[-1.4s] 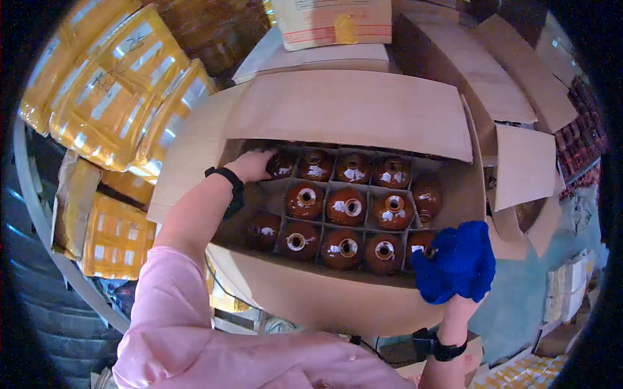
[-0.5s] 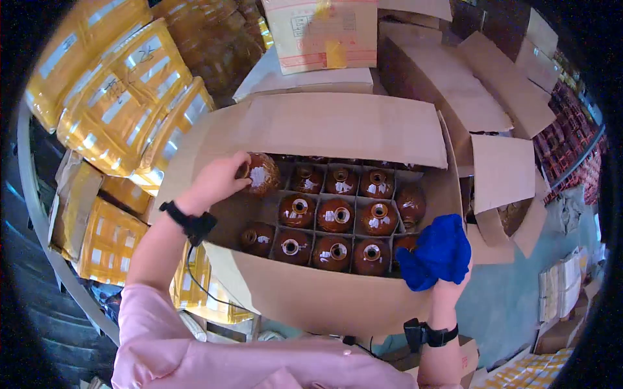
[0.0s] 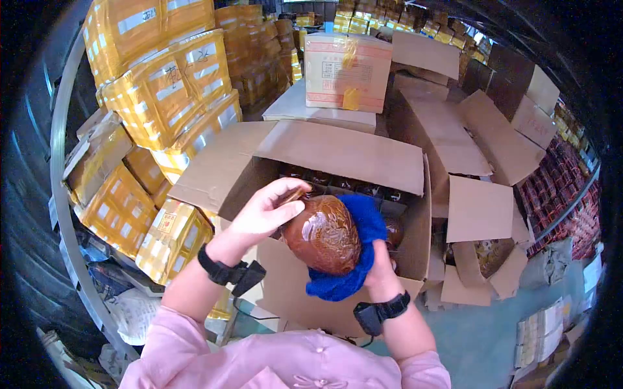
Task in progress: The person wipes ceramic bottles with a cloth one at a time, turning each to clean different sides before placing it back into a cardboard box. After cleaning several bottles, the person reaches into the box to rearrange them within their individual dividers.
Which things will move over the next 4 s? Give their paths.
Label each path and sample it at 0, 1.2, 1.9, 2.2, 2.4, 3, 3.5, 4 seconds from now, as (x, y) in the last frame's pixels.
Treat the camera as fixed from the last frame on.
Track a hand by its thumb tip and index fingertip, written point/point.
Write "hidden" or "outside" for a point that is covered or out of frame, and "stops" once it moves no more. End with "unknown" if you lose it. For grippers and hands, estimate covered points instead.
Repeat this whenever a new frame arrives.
blue cloth: (358, 243) (405, 253) (409, 265) (367, 280) (380, 276) (336, 251) (295, 273) (203, 264)
brown ceramic bottle: (322, 233) (365, 280) (364, 272) (360, 284) (365, 301) (306, 281) (287, 312) (197, 284)
left hand: (302, 206)/(305, 189) (350, 317)/(354, 249) (357, 307)/(348, 243) (367, 304)/(364, 254) (357, 326)/(370, 276) (310, 320)/(272, 258) (250, 322)/(291, 289) (206, 310)/(175, 270)
right hand: (370, 222)/(339, 213) (401, 243)/(382, 230) (423, 244)/(401, 234) (379, 291)/(368, 253) (369, 279)/(359, 262) (295, 286)/(289, 286) (282, 297)/(277, 291) (202, 278)/(206, 268)

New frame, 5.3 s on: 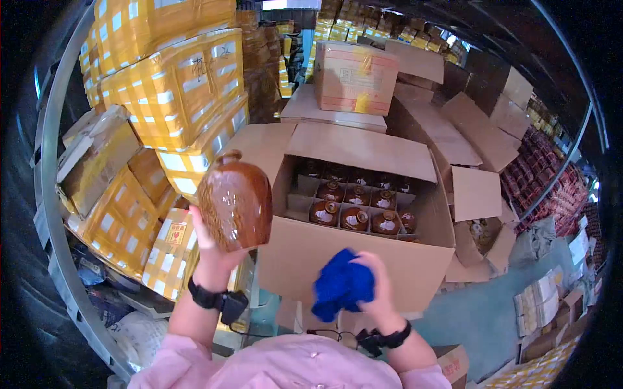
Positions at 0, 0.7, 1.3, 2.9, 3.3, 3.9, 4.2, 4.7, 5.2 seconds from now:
blue cloth: (343, 284) (409, 237) (401, 212) hidden (404, 253) (408, 250) (412, 237) (397, 200) (365, 148)
brown ceramic bottle: (235, 202) (293, 139) (306, 160) (301, 199) stops
cardboard box flap: (362, 151) (362, 151) (362, 151) (362, 151) (362, 151) (362, 151) (363, 122) (368, 107) (362, 109)
left hand: (187, 204)/(237, 183) (260, 123)/(297, 127) (306, 151)/(314, 146) (304, 200)/(316, 199) (293, 198)/(307, 195) (322, 186)/(331, 183) (322, 127)/(334, 112) (313, 116)/(321, 97) (311, 127)/(314, 105)
right hand: (348, 293)/(355, 263) (422, 230)/(432, 221) (417, 206)/(421, 202) unknown

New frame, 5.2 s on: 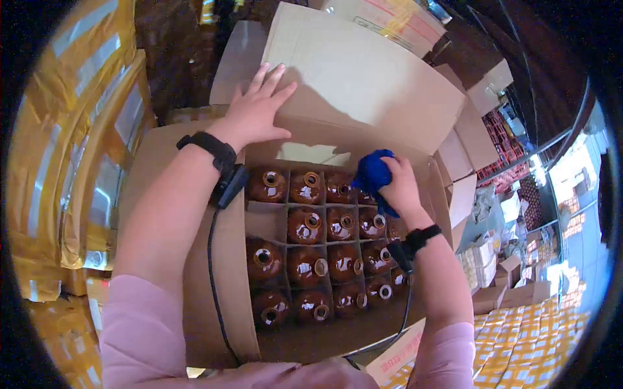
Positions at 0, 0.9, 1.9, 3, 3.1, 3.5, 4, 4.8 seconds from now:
blue cloth: (375, 175) (348, 189) (364, 176) (373, 174) (360, 165) (296, 186) (306, 182) (265, 174)
left hand: (282, 131)/(292, 84) (289, 121)/(289, 99) stops
right hand: (383, 182)/(383, 160) (350, 181)/(356, 182) (367, 187)/(372, 165) (373, 174)/(376, 162) (366, 170)/(368, 149) (310, 201)/(293, 182) (309, 170)/(315, 171) (269, 199)/(253, 179)

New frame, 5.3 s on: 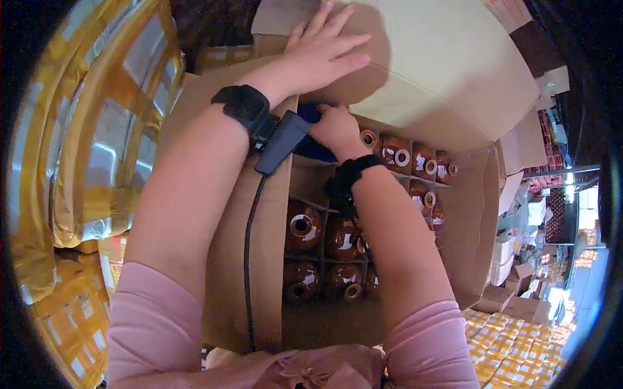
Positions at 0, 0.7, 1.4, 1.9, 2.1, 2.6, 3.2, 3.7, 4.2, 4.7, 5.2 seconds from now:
blue cloth: (310, 131) (479, 204) (489, 278) (533, 177) (523, 157) (511, 168) (522, 191) (512, 196) (498, 207) (483, 266) (485, 314)
brown ceramic bottle: (345, 237) (345, 237) (345, 237) (345, 237) (345, 237) (351, 240) (420, 201) (383, 169) (430, 201) (455, 263) (453, 271)
cardboard box flap: (428, 63) (440, 60) (481, 101) (499, 123) (490, 105) (492, 113) (509, 128) (500, 134) (491, 146) (487, 194) (487, 194)
left hand: (367, 58)/(358, 33) (365, 61)/(361, 35) (426, 78)/(429, 34) (413, 214)/(398, 194) (372, 249)/(378, 222) (357, 248)/(366, 236) (430, 195)/(435, 182) (396, 187)/(422, 187) (423, 221)/(437, 205) (463, 289)/(497, 268) (482, 323)/(471, 209)
right hand: (309, 128)/(318, 113) (505, 217)/(500, 189) (504, 285)/(499, 269) (554, 182)/(544, 162) (547, 164)/(535, 144) (534, 172)/(522, 152) (543, 193)/(536, 165) (531, 199)/(526, 172) (519, 210)/(513, 181) (512, 255)/(489, 233) (451, 328)/(506, 313)

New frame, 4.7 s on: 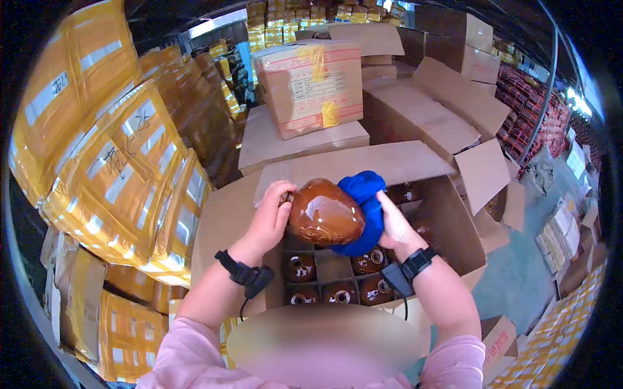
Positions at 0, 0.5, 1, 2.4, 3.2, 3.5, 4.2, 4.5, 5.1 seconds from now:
blue cloth: (364, 209) (329, 216) (346, 264) (379, 224) (386, 222) (380, 241) (383, 233) (380, 232) (360, 238)
brown ceramic bottle: (324, 212) (303, 209) (335, 220) (323, 227) (345, 244) (345, 238) (339, 251) (340, 269) (342, 273)
left hand: (288, 204)/(293, 188) (280, 203)/(282, 181) (319, 258)/(303, 175) (271, 214)/(335, 218) (317, 219)/(357, 229) (338, 265)/(316, 216) (311, 232)/(325, 221) (315, 289)/(334, 232) (347, 288)/(328, 235)
right hand: (377, 187)/(349, 189) (332, 243)/(330, 203) (367, 197)/(332, 196) (372, 230)/(371, 194) (392, 205)/(363, 197) (380, 222)/(362, 210) (382, 227)/(378, 210) (378, 228)/(363, 218) (365, 247)/(367, 221)

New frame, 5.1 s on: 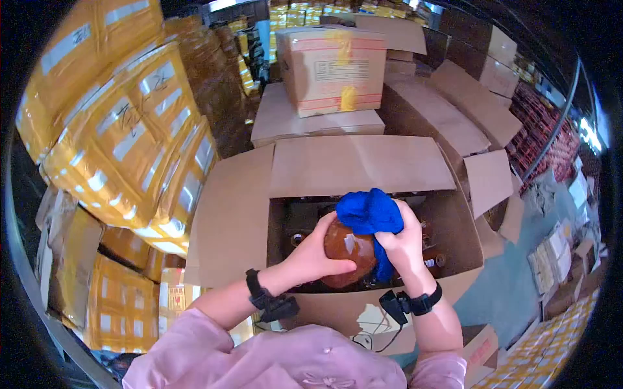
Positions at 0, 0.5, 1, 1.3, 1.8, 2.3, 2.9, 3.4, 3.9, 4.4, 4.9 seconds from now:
blue cloth: (372, 219) (377, 228) (376, 125) (381, 119) (383, 125) (385, 131) (379, 128) (380, 131) (378, 131) (378, 135) (382, 142)
brown ceramic bottle: (349, 253) (230, 195) (217, 199) (222, 203) (234, 201) (296, 177) (326, 179) (329, 194) (321, 206) stops
cardboard box flap: (360, 165) (360, 165) (352, 113) (349, 110) (347, 113) (346, 116) (348, 114) (351, 117) (352, 116) (353, 119) (353, 126)
left hand: (354, 267)/(340, 213) (187, 201)/(258, 188) (176, 225)/(206, 199) (178, 210)/(209, 199) (195, 196)/(222, 188) (237, 161)/(272, 165) (285, 159)/(301, 165) (317, 190)/(312, 183) (312, 206)/(308, 189) (311, 215)/(315, 195) (375, 244)/(383, 244)
right hand: (376, 228)/(381, 204) (376, 201)/(369, 206) (371, 108)/(399, 86) (372, 105)/(386, 77) unknown

